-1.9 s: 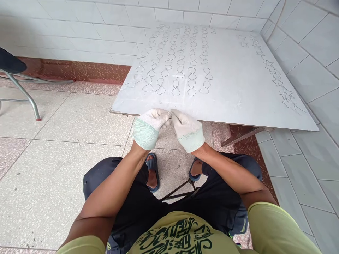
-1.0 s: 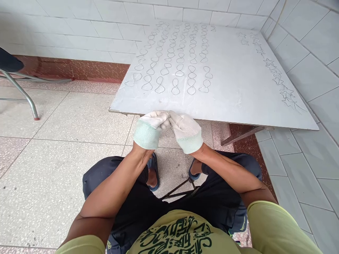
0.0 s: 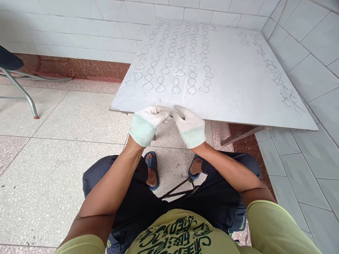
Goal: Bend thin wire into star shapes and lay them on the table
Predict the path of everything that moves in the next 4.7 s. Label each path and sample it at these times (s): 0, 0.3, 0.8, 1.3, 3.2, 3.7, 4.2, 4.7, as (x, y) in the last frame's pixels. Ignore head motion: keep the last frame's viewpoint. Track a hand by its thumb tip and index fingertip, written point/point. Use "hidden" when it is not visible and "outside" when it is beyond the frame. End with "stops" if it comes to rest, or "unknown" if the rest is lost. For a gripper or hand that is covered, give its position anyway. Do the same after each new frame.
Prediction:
thin metal wire piece: (172, 112) (171, 114) (172, 114) (168, 118) (168, 117) (168, 118) (168, 121) (170, 120)
left hand: (169, 112)/(168, 116) (172, 112)/(168, 117) (174, 114)/(168, 119) (164, 125)/(165, 122) (167, 116)/(165, 121) (169, 117)/(163, 121) (173, 122)/(164, 125) (171, 120)/(167, 124)
right hand: (172, 111)/(167, 111) (170, 113)/(166, 115) (171, 111)/(162, 116) (167, 117)/(160, 123) (168, 119)/(165, 125) (170, 120)/(167, 128) (168, 126)/(168, 133) (167, 126)/(166, 133)

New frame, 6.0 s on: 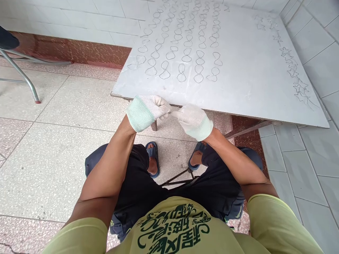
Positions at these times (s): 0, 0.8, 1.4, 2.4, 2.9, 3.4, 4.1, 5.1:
thin metal wire piece: (172, 110) (171, 109) (172, 108) (175, 110) (175, 110) (175, 108) (174, 104) (175, 101)
right hand: (175, 116)/(170, 118) (176, 112)/(171, 116) (176, 114)/(171, 110) (182, 110)/(183, 117) (178, 110)/(179, 115) (176, 104)/(177, 111) (177, 98)/(176, 113) (178, 97)/(170, 103)

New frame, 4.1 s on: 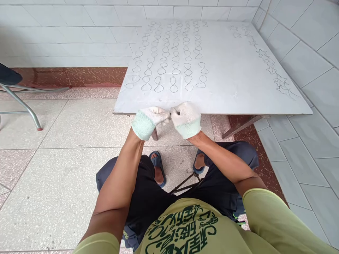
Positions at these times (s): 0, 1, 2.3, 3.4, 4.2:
right hand: (172, 107)/(173, 120) (173, 106)/(167, 113) (172, 112)/(177, 123) (172, 103)/(175, 115) (172, 110)/(175, 121)

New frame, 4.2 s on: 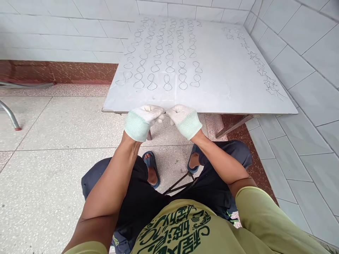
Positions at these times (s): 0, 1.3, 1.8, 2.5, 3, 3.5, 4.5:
left hand: (166, 110)/(161, 116) (168, 116)/(159, 123) (166, 112)/(158, 121) unknown
right hand: (165, 109)/(169, 120) (164, 112)/(164, 120) (165, 110)/(164, 117) (165, 112)/(171, 123) (165, 113)/(174, 121) (167, 113)/(172, 121) (187, 92)/(186, 96)

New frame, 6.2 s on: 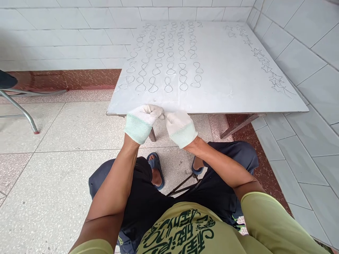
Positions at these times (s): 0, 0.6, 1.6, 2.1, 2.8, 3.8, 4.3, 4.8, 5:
left hand: (163, 108)/(161, 116) (160, 113)/(155, 119) (156, 109)/(156, 116) (157, 119)/(156, 123) stops

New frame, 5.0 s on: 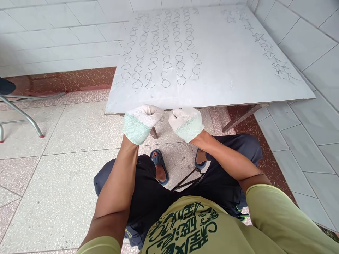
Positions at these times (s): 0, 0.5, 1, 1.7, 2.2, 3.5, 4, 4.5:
left hand: (164, 114)/(162, 120) (167, 110)/(170, 119) (163, 107)/(164, 115) (167, 108)/(166, 117) (161, 107)/(160, 116) (162, 107)/(160, 113) (163, 112)/(161, 119) (164, 121)/(160, 124)
right hand: (170, 115)/(171, 122) (168, 110)/(166, 116) (166, 111)/(166, 116) (163, 113)/(162, 115) (165, 111)/(162, 118) (164, 114)/(167, 123) (165, 115)/(163, 123) (166, 122)/(168, 126)

